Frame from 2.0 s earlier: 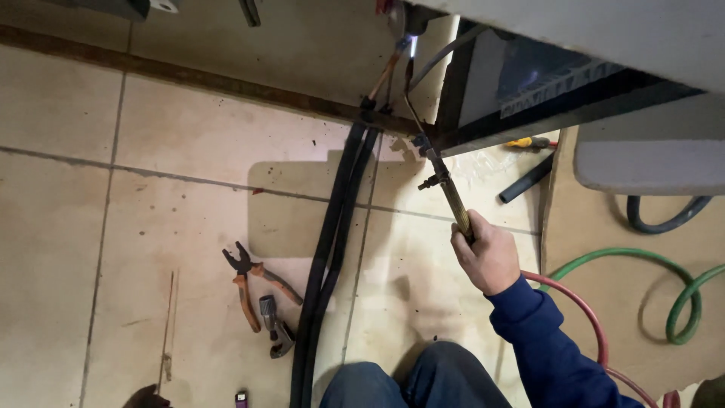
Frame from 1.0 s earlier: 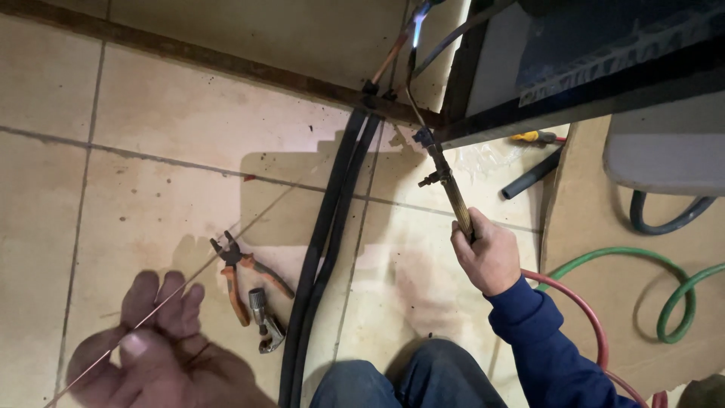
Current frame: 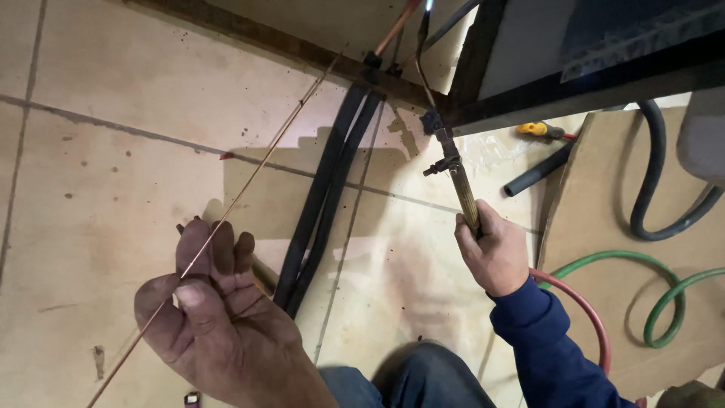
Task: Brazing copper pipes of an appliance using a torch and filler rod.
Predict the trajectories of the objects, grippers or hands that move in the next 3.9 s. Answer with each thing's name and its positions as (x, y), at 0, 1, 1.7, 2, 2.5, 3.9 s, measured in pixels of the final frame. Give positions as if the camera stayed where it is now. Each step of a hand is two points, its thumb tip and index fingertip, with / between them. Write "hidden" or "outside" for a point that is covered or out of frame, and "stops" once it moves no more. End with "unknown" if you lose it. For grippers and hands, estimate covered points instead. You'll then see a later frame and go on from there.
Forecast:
thin copper filler rod: (215, 232) (235, 234) (241, 231) stops
left hand: (187, 286)/(169, 284) (210, 302)/(199, 290) (218, 295)/(200, 283) stops

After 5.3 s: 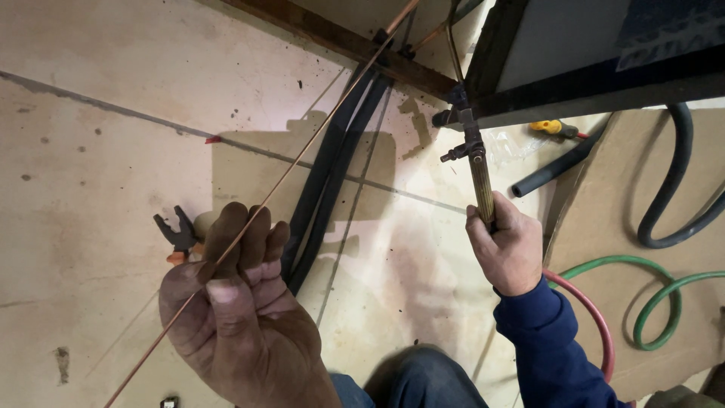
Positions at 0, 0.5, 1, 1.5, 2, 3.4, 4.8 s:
brass gas brazing torch: (475, 147) (474, 147) (474, 147) (452, 163) (369, 282) outside (433, 158)
thin copper filler rod: (255, 212) (257, 213) (257, 215) (226, 237) (58, 369) outside (50, 352)
purple lighter: (170, 403) (170, 403) (170, 403) (170, 403) (170, 403) outside hidden
left hand: (224, 286)/(199, 266) (229, 289)/(202, 265) (227, 291)/(205, 267) (181, 289)/(162, 282) (94, 321)/(102, 299) outside (102, 353)/(71, 348)
right hand: (473, 215)/(476, 219) (473, 214)/(476, 219) (473, 214)/(476, 217) (460, 228)/(461, 227) (407, 339)/(412, 336) outside (454, 243)/(455, 237)

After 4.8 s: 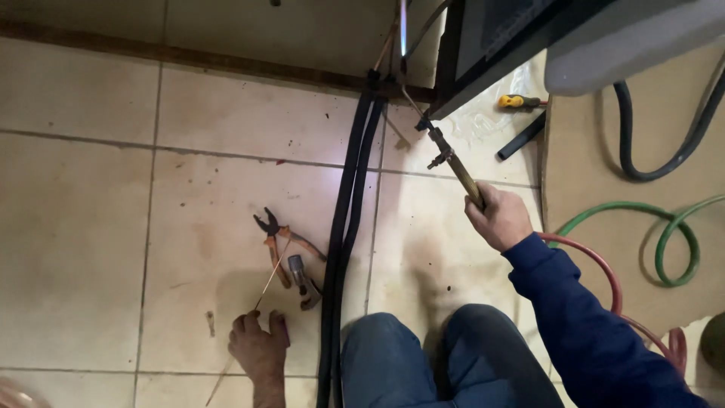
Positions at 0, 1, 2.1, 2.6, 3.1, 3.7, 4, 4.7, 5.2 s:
brass gas brazing torch: (446, 153) (451, 143) (444, 143) (437, 189) (411, 293) (421, 310) (420, 310) (422, 313) (421, 302)
thin copper filler rod: (254, 312) (222, 316) (264, 201) (212, 305) (182, 368) stops
purple lighter: hidden (276, 337) (276, 337) (276, 337) (265, 348) (328, 262) (348, 263) (347, 259) (329, 262)
left hand: (275, 315)/(259, 313) (222, 323)/(219, 322) (273, 189)/(270, 182) (199, 302)/(209, 302) (274, 348)/(263, 351) (312, 248)/(331, 249) (331, 237)/(353, 251) (329, 235)/(347, 246) (315, 262)/(306, 245)
right hand: (473, 203)/(474, 200) (474, 190)/(477, 189) (466, 189)/(469, 187) (462, 235)/(469, 238) (454, 327)/(449, 305) (466, 347)/(458, 329) (465, 350)/(456, 333) (467, 349)/(458, 332) (466, 339)/(460, 322)

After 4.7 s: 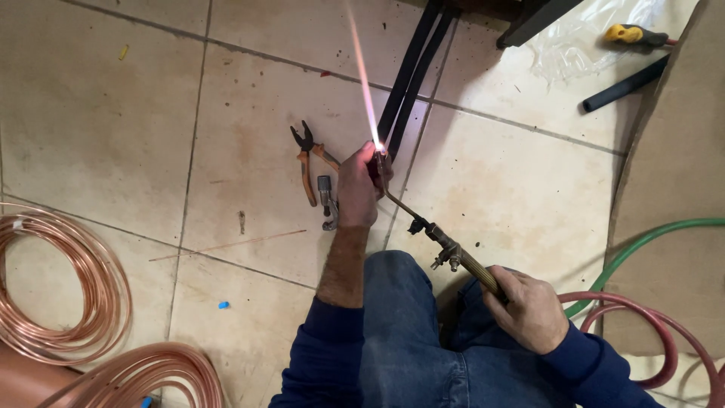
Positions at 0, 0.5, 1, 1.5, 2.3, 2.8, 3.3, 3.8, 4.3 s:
brass gas brazing torch: (451, 249) (453, 239) (538, 78) (540, 50) (547, 41) (555, 32) (553, 26) (564, 14) (573, 5)
thin copper filler rod: (229, 245) (229, 245) (229, 245) (229, 245) (243, 246) (227, 230) (212, 214) (239, 124) (352, 36)
purple lighter: (374, 169) (360, 172) (295, 243) (307, 226) stops
left hand: (371, 147)/(387, 162) (355, 175)/(349, 155) (299, 251)/(292, 253) (297, 241)/(288, 225) (288, 239)/(287, 232) (240, 215)/(235, 200) (197, 208)/(203, 253) (211, 147)/(215, 142) (340, 55)/(345, 47)
right hand: (488, 295)/(484, 277) (490, 286)/(490, 267) (549, 147)/(554, 144) (552, 118)/(555, 117) (557, 109)/(562, 111) (564, 103)/(568, 102) (563, 98)/(572, 100) (575, 89)/(579, 88) (569, 88)/(587, 93)

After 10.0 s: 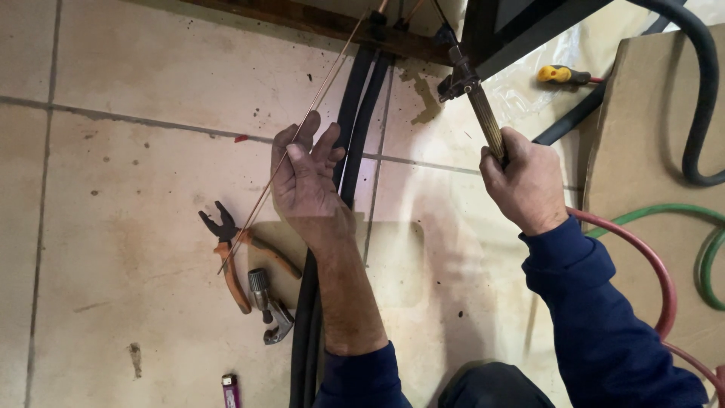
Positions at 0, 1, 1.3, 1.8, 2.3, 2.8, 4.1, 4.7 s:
thin copper filler rod: (293, 139) (310, 122) stops

